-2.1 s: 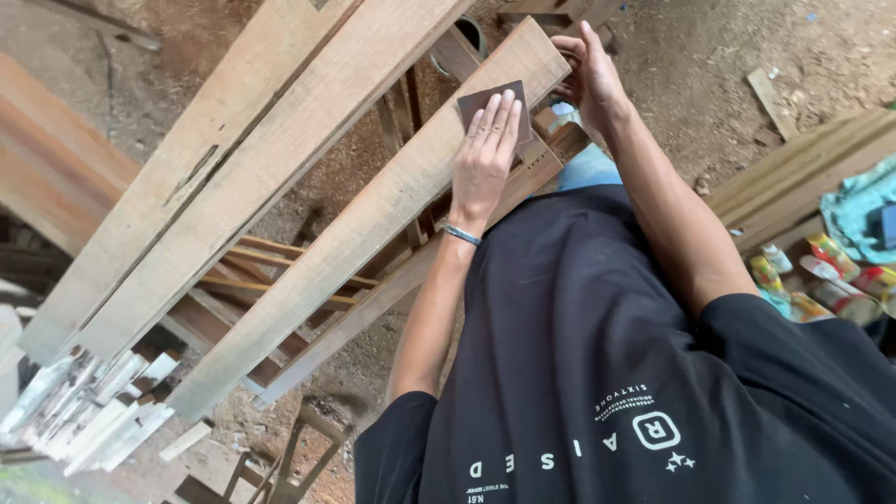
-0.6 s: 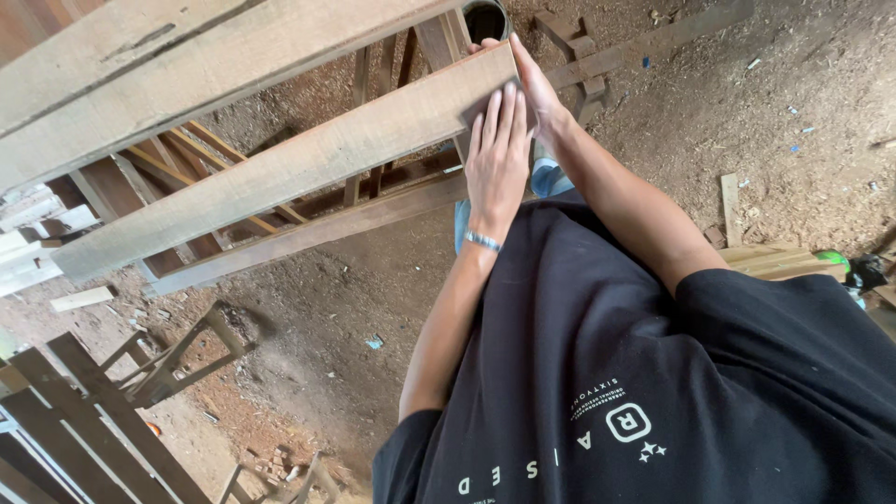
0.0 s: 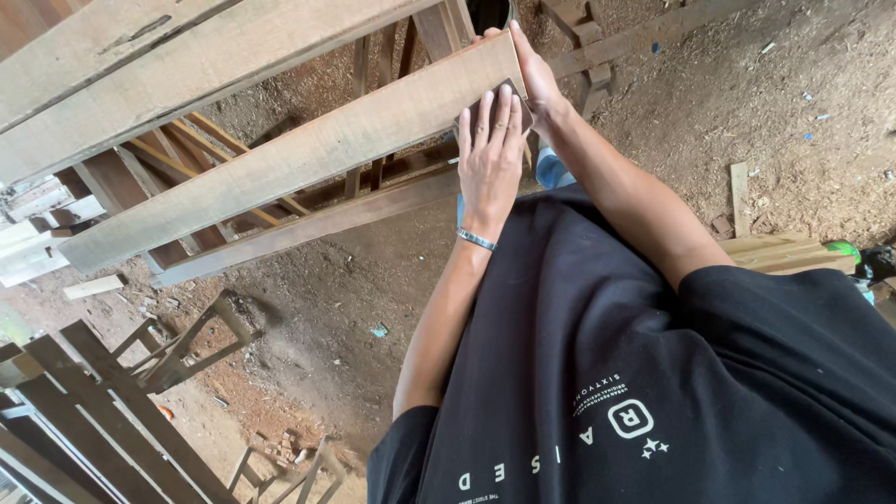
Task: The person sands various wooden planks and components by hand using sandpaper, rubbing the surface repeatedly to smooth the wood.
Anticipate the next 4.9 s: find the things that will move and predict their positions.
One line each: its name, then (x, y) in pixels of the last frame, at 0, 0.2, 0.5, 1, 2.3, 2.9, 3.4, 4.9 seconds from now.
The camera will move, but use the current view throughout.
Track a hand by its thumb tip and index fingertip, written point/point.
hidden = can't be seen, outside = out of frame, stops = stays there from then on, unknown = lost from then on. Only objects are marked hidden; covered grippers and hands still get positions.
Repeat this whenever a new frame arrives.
dark sandpaper sheet: (496, 115) (497, 111) (498, 86) (493, 77) (503, 68) (492, 98) (483, 109) (444, 124)
left hand: (522, 133)/(513, 96) (528, 128)/(515, 92) (524, 108)/(518, 67) (521, 108)/(519, 68) (525, 94)/(521, 51) (514, 119)/(513, 75) (505, 117)/(499, 78) (476, 140)/(462, 110)

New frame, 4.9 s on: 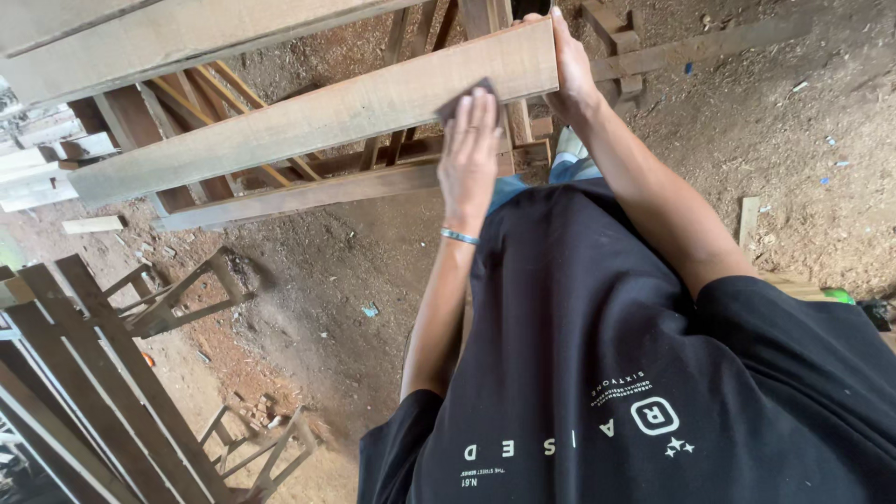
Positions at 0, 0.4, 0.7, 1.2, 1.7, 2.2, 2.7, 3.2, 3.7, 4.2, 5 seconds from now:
dark sandpaper sheet: (469, 106) (520, 80) (519, 47) (534, 14) (525, 35) (522, 75) (522, 65) (523, 42) (525, 19) (495, 47) (603, 73)
long pale wooden plank: (316, 120) (312, 116) (325, 111) (338, 93) (337, 105) (341, 107) (346, 102) (331, 99) (330, 108) (319, 105) (321, 122)
left hand: (498, 128)/(490, 94) (543, 107)/(545, 68) (545, 71)/(539, 29) (553, 49)/(551, 4) (551, 62)/(547, 17) (546, 92)/(545, 48) (549, 84)/(546, 43) (556, 70)/(549, 22) (553, 43)/(548, 7) (450, 41)/(483, 20) (546, 91)/(550, 43)
right hand: (557, 13)/(523, 20) (561, 39)/(529, 37) (557, 42)/(530, 53) (563, 40)/(536, 43) (558, 44)/(530, 48) (562, 48)/(533, 51) (559, 46)/(532, 45) (560, 50)/(533, 46) (559, 51)/(533, 49) (637, 30)/(606, 28) (607, 65)/(604, 83)

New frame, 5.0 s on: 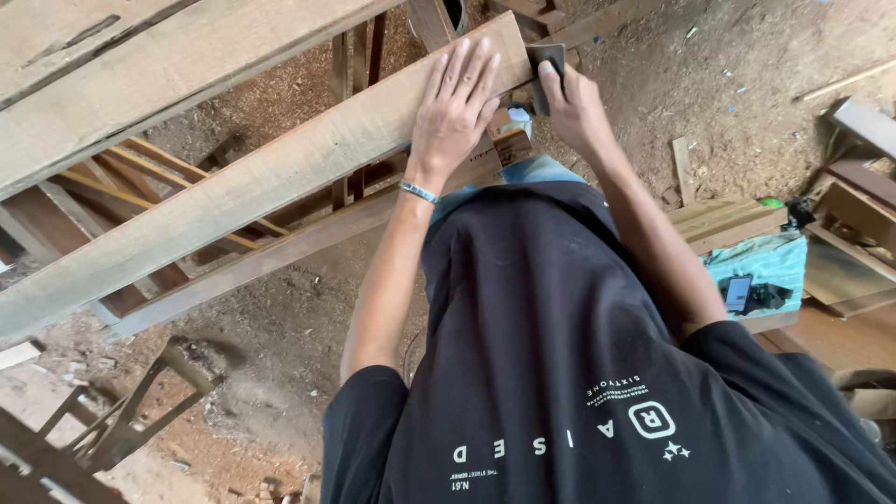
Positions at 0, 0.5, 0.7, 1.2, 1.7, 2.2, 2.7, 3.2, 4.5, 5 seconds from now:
dark sandpaper sheet: (546, 73) (556, 68) (545, 60) (519, 60) (537, 60) (537, 39) (568, 34) (563, 7) (595, 31) (555, 54)
long pale wooden plank: (280, 171) (264, 174) (243, 180) (203, 196) (199, 185) (197, 193) (190, 192) (184, 202) (169, 211) (152, 211)
left hand: (497, 98)/(493, 53) (437, 125)/(424, 75) (421, 139)/(389, 75) (418, 147)/(389, 88) (421, 146)/(394, 85) (423, 143)/(391, 86) (428, 144)/(396, 86) (430, 142)/(397, 85) (428, 146)/(398, 92) (428, 146)/(397, 94)
right hand: (549, 65)/(548, 81) (551, 80)/(553, 48) (538, 69)/(539, 36) (514, 69)/(523, 27) (512, 71)/(529, 31) (530, 51)/(540, 16) (564, 32)/(563, 49) (566, 13)/(565, 46) (623, 9)/(616, 13) (552, 55)/(561, 21)

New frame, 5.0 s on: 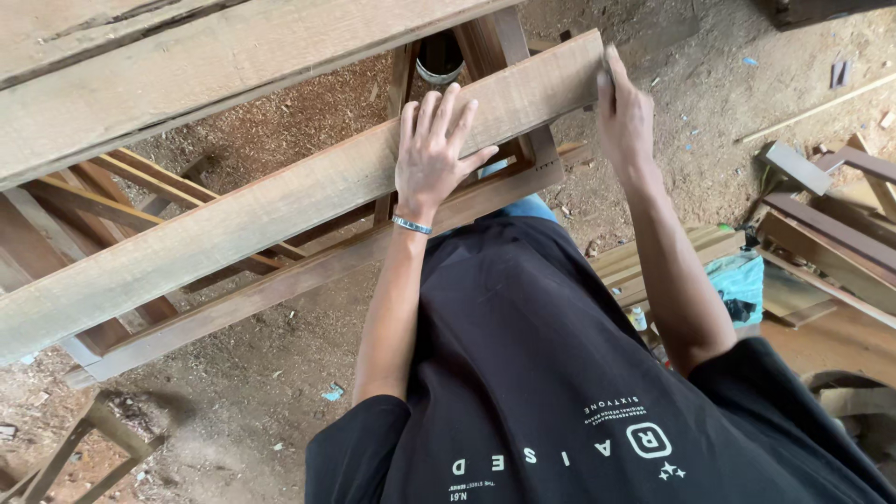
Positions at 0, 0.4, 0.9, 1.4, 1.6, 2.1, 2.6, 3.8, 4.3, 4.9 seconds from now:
dark sandpaper sheet: (608, 73) (612, 119) (667, 81) (680, 15) outside (488, 41) (549, 65) (537, 80) (549, 80) (448, 71)
long pale wooden plank: (308, 189) (333, 187) (351, 201) (325, 249) (325, 249) (325, 249) (199, 263) (199, 240) (203, 255) (218, 316)
left hand: (495, 152)/(470, 101) (495, 154)/(471, 103) (482, 147)/(474, 106) (460, 153)/(470, 119) (471, 168)/(477, 131) (362, 195)/(324, 202) (307, 181)/(295, 185) (241, 184)/(244, 172) (244, 194)/(254, 189) (273, 169)/(262, 186)
right hand: (606, 74)/(613, 46) (621, 120)/(629, 97) (708, 80)/(686, 71) (716, 27)/(702, 1) outside (512, 31)/(493, 15) (575, 56)/(553, 51) (555, 71)/(537, 74) (562, 90)/(548, 64) (462, 98)/(441, 71)

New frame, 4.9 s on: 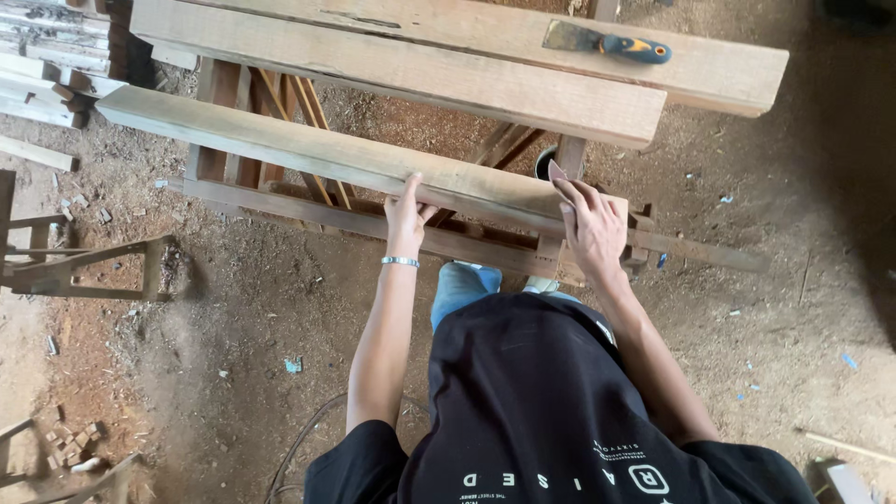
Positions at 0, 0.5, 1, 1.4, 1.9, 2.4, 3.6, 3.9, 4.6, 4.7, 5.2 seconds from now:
dark sandpaper sheet: (563, 182) (603, 146) (682, 179) (718, 258) (772, 278) (739, 245) (683, 237) (644, 214) (638, 216) (658, 211) (623, 176)
long pale wooden plank: (367, 165) (339, 151) (284, 132) (354, 130) (425, 174) (452, 176) (441, 177) (417, 181) (391, 158) (388, 156) (399, 158)
left hand: (417, 175)/(400, 185) (413, 176)/(410, 174) (352, 177)/(334, 131) (371, 174)/(348, 142) (377, 168)/(365, 161) (517, 211)/(490, 170) (526, 222)/(499, 184) (522, 223)/(515, 183) (414, 170)/(406, 146) (409, 163)/(400, 152) (403, 153)/(395, 152)
right hand: (561, 203)/(559, 179) (607, 153)/(610, 149) (692, 189)/(721, 180) (722, 296)/(745, 267) (776, 277)/(782, 258) (768, 236)/(735, 232) (702, 215)/(684, 233) (639, 213)/(657, 204) (638, 207)/(656, 206) (646, 204)/(670, 211) (627, 171)/(647, 180)

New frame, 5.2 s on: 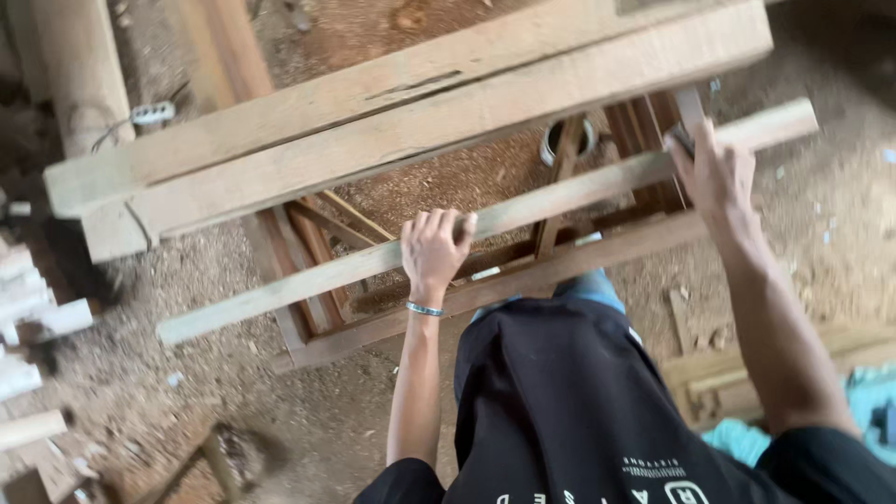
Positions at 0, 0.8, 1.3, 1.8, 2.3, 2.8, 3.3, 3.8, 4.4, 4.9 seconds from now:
dark sandpaper sheet: (682, 143) (607, 191) (646, 169) (693, 160) (617, 175) (653, 196) (514, 215) (491, 219) (444, 221) (387, 254)
long pale wooden plank: (483, 224) (470, 233) (473, 232) (475, 230) (478, 231) (448, 229) (448, 229) (448, 229) (384, 253) (406, 233)
left hand: (471, 217)/(453, 218) (464, 220)/(448, 225) (470, 218)/(454, 224) (471, 217)/(456, 222) (470, 218)/(457, 223) (493, 227)/(476, 214) (515, 233)/(502, 220) (490, 244)/(478, 219) (469, 243)/(456, 211) (419, 254)/(412, 229)
right hand: (686, 136)/(709, 136) (622, 182)/(626, 174) (638, 162)/(656, 166) (683, 155)/(703, 147) (619, 169)/(625, 172) (676, 171)/(629, 183) (522, 209)/(530, 201) (505, 207)/(502, 151) (489, 188)/(481, 160) (511, 152)/(503, 144)

